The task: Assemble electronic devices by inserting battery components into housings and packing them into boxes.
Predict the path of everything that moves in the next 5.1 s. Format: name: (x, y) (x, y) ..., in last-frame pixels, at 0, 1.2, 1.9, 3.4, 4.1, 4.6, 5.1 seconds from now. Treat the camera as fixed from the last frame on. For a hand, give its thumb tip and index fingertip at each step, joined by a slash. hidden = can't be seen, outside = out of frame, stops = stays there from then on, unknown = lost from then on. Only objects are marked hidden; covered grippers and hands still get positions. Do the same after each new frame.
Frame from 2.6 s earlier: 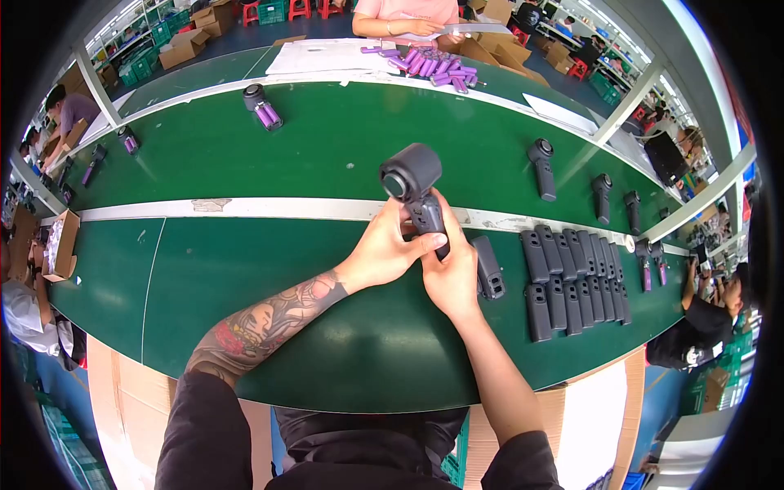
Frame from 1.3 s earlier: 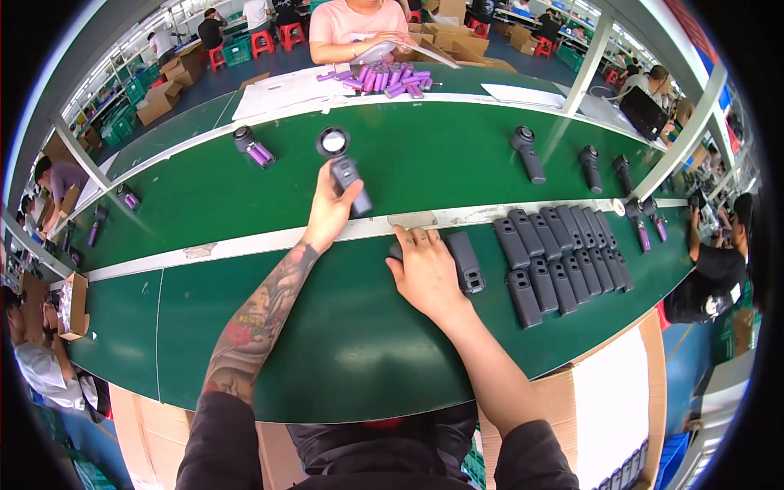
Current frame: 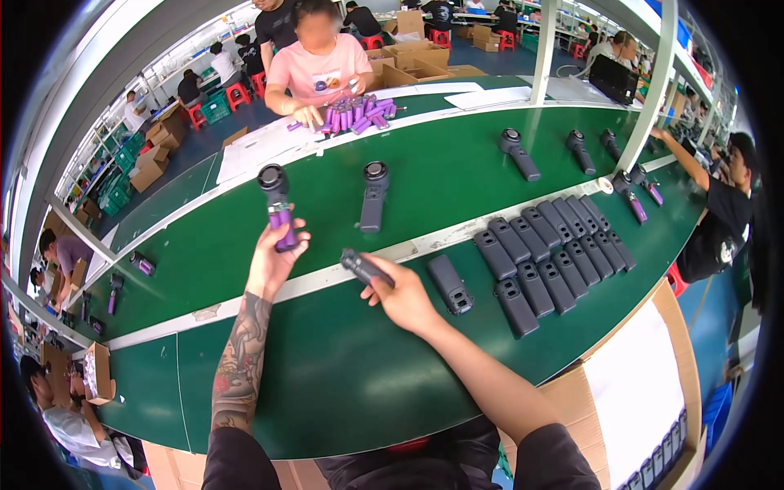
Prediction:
handheld fan body with purple battery: (278, 206) (353, 254) (355, 252) (323, 210) (354, 206) stops
handheld fan body with purple battery: (142, 262) (142, 262) (142, 262) (142, 262) (142, 262) (178, 232) (211, 212)
dark grey handle cover: (366, 268) (379, 273) (377, 268) (330, 224) (360, 219) stops
dark grey handle cover: (450, 284) (450, 284) (450, 284) (397, 277) (368, 275) (366, 278) (359, 273)
left hand: (283, 218)/(294, 213) (370, 272)/(369, 245) (383, 280)/(372, 253) (330, 222)/(326, 210) (206, 253)/(189, 252) (196, 240)/(179, 252) (198, 236)/(203, 233)
right hand: (376, 288)/(362, 260) (370, 299)/(369, 256) (373, 291)/(372, 256) (402, 281)/(394, 244) (381, 284)/(378, 256) (382, 290)/(371, 274) (373, 285)/(362, 270)

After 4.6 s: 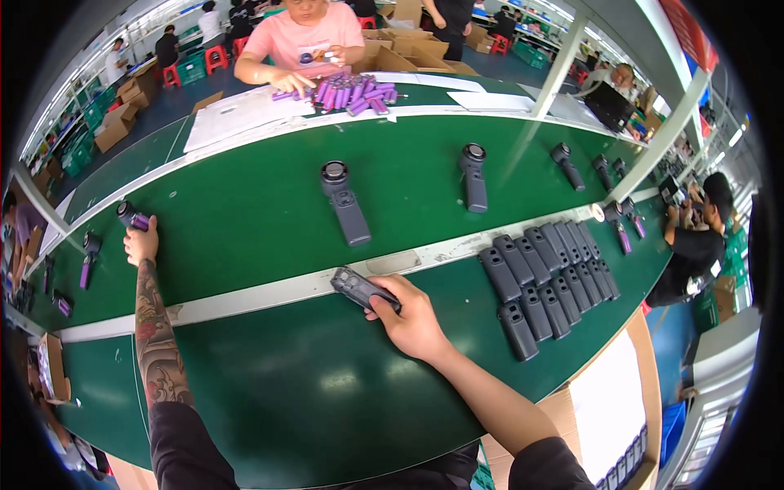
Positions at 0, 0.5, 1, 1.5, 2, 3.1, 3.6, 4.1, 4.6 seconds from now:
handheld fan body with purple battery: (132, 217) (168, 203) (355, 265) (366, 259) (369, 259) (367, 260) (371, 254) (391, 180) (391, 180)
dark grey handle cover: (364, 290) (351, 283) (375, 266) (375, 275) (369, 274) (374, 281) (375, 272) (396, 194) (396, 194)
left hand: (152, 218)/(133, 230) (155, 217)/(162, 213) (311, 234)/(328, 234) (348, 260)/(365, 245) (368, 278)/(368, 250) (355, 268)/(361, 265) (347, 265)/(354, 253) (343, 267)/(350, 251) (344, 266)/(354, 258)
right hand: (378, 303)/(366, 285) (368, 297)/(355, 278) (388, 274)/(380, 248) (375, 293)/(379, 252) (369, 295)/(385, 248) (377, 294)/(367, 267) (383, 284)/(366, 273) (377, 283)/(368, 261) (440, 359)/(423, 348)

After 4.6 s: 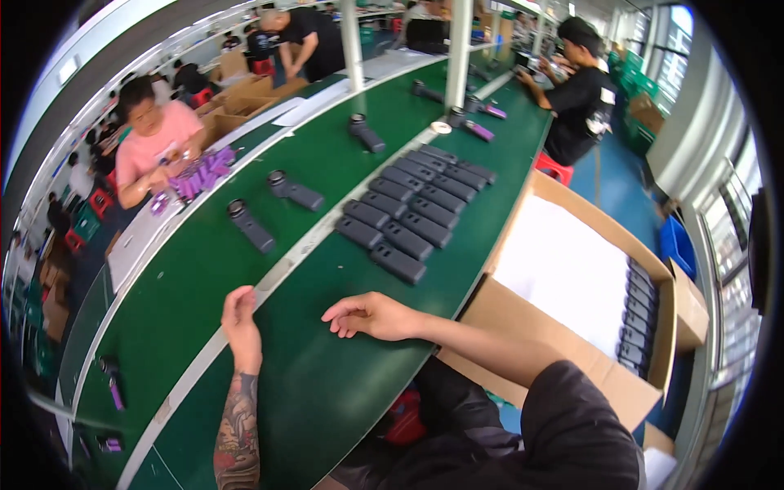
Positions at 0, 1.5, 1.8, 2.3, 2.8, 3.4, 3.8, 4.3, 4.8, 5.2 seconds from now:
bunch of dark grey handle covers: (637, 276) (632, 279) (632, 282) (638, 283) (634, 289) (632, 304) (635, 300) (629, 313) (627, 313) (629, 300)
left hand: (248, 301)/(251, 291) (245, 310)/(251, 304) (251, 306)/(256, 300) (254, 304)/(259, 299) (258, 305)/(263, 299) (262, 303)/(267, 299) (263, 303)/(268, 298) stops
right hand: (346, 323)/(329, 323) (644, 282)/(637, 269) (641, 286)/(635, 275) (644, 284)/(642, 269) (639, 298)/(639, 282) (635, 316)/(634, 298) (638, 310)/(638, 293) (629, 326)/(631, 307) (625, 323)/(627, 305) (631, 304)/(634, 290)

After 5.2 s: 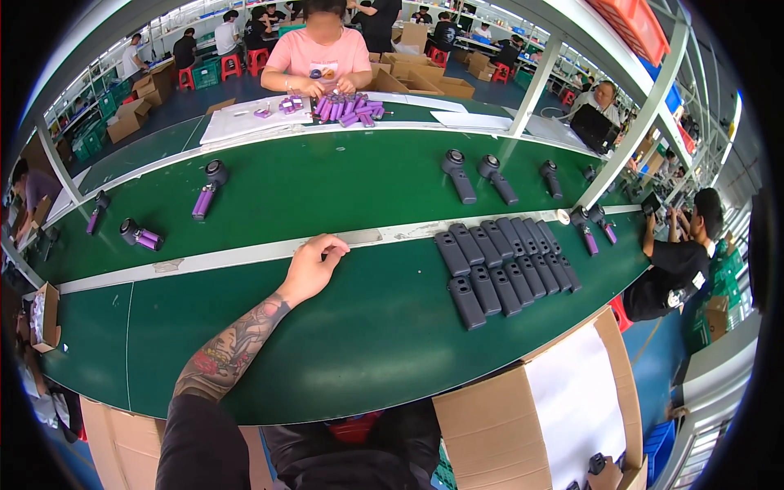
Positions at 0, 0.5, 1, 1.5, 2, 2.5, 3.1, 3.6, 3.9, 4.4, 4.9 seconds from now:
bunch of dark grey handle covers: (597, 464) (508, 329) (362, 278) (365, 283) (390, 271) (367, 293) stops
left hand: (338, 253)/(345, 251) (332, 255)/(338, 249) (337, 330)/(329, 280) (341, 340)/(341, 294) (338, 333)/(343, 294) (334, 342)/(345, 309) (317, 326)/(332, 297) (307, 310)/(323, 286) (306, 308)/(320, 284) (308, 315)/(323, 291) (344, 323)/(364, 294)
right hand: (595, 468)/(606, 459) (500, 334)/(510, 297) (351, 284)/(373, 265) (366, 286)/(391, 268) (393, 278)/(416, 267) (385, 272)/(410, 256) (587, 376)/(583, 368) outside/(575, 486) outside outside outside

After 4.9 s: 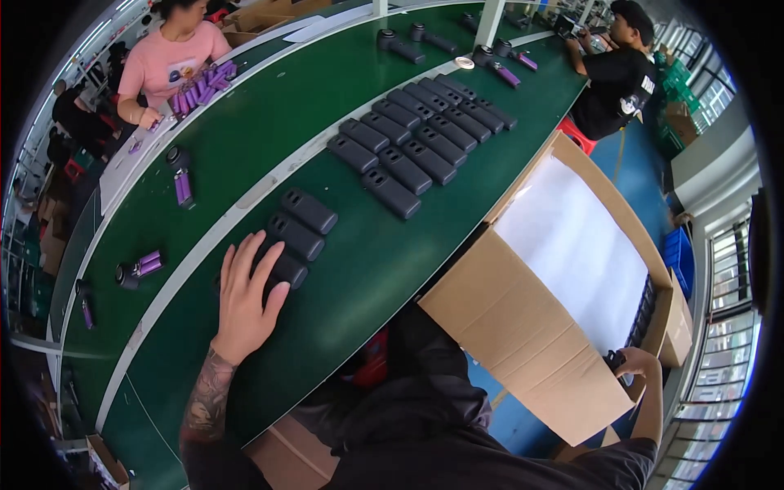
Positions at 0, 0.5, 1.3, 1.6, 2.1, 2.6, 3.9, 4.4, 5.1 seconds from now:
handheld fan body with purple battery: (180, 178) (180, 178) (200, 149) (210, 153) (198, 182) (214, 165) (216, 157) (228, 163) (187, 159)
handheld fan body with purple battery: (138, 268) (138, 268) (138, 268) (138, 268) (138, 268) (138, 268) (138, 268) (211, 196) (180, 220)
bunch of dark grey handle covers: (294, 239) (282, 248) (270, 279) stops
bunch of dark grey handle covers: (616, 360) (607, 280) (308, 172) (315, 187) (293, 217) stops
dark grey handle cover: hidden hidden hidden hidden (232, 177) (198, 190) (208, 178) (228, 181) (186, 172)
left hand: (283, 285)/(281, 247) (324, 264)/(324, 219) (217, 162)/(193, 166) (225, 159)/(219, 166) (203, 174)/(215, 169) (216, 174)/(228, 157) (207, 177)/(182, 164) (200, 214)/(180, 207) (163, 212)/(167, 206)
right hand: (614, 379)/(614, 370) (601, 285)/(601, 265) (318, 193)/(331, 171) (316, 186)/(327, 162) (268, 146)/(254, 152) (248, 187)/(241, 157) (254, 172)/(243, 164) (269, 153)/(260, 165) (287, 152)/(284, 137)

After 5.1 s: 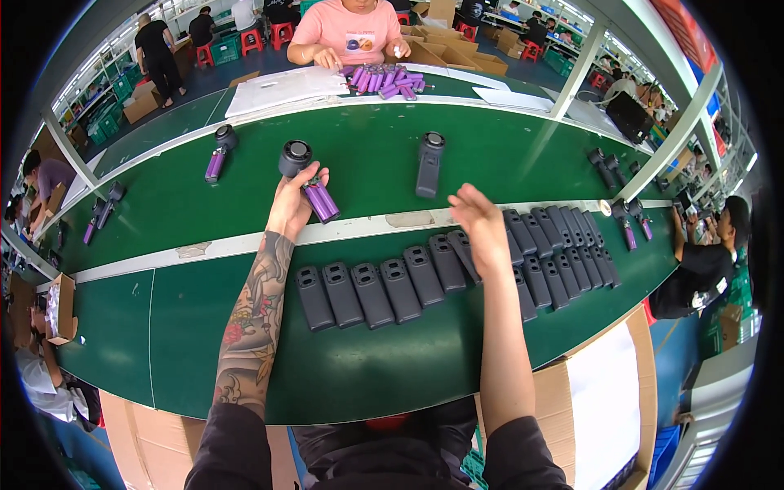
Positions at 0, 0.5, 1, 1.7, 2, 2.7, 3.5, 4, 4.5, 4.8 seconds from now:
handheld fan body with purple battery: (307, 180) (318, 177) (343, 170) (399, 174) (405, 172) (417, 175) (446, 166) (453, 156) stops
handheld fan body with purple battery: (220, 153) (220, 153) (220, 153) (220, 153) (220, 153) (220, 153) (284, 138) (332, 136) (357, 184) (381, 183)
dark grey handle cover: (467, 255) (461, 258) (463, 223) (415, 205) (412, 197) (424, 198) (447, 179) (458, 169) stops
dark grey handle cover: (446, 262) (446, 262) (446, 262) (446, 262) (446, 262) (446, 262) (446, 262) (449, 245) (448, 225) (425, 200)
left hand: (308, 164)/(310, 161) (323, 163)/(328, 164) (343, 153)/(360, 160) (403, 173)/(418, 162) (413, 189)/(420, 174) (422, 200)/(419, 184) (284, 165)/(269, 150) (348, 171)/(353, 171) (372, 172)/(385, 180) (392, 177)/(409, 176)
right hand: (461, 204)/(461, 188) (470, 256)/(470, 228) (466, 234)/(473, 214) (416, 216)/(423, 187) (413, 213)/(435, 176) (410, 222)/(421, 180) (452, 203)/(453, 197) (448, 238)/(452, 214) (455, 239)/(455, 216) (427, 220)/(431, 188)

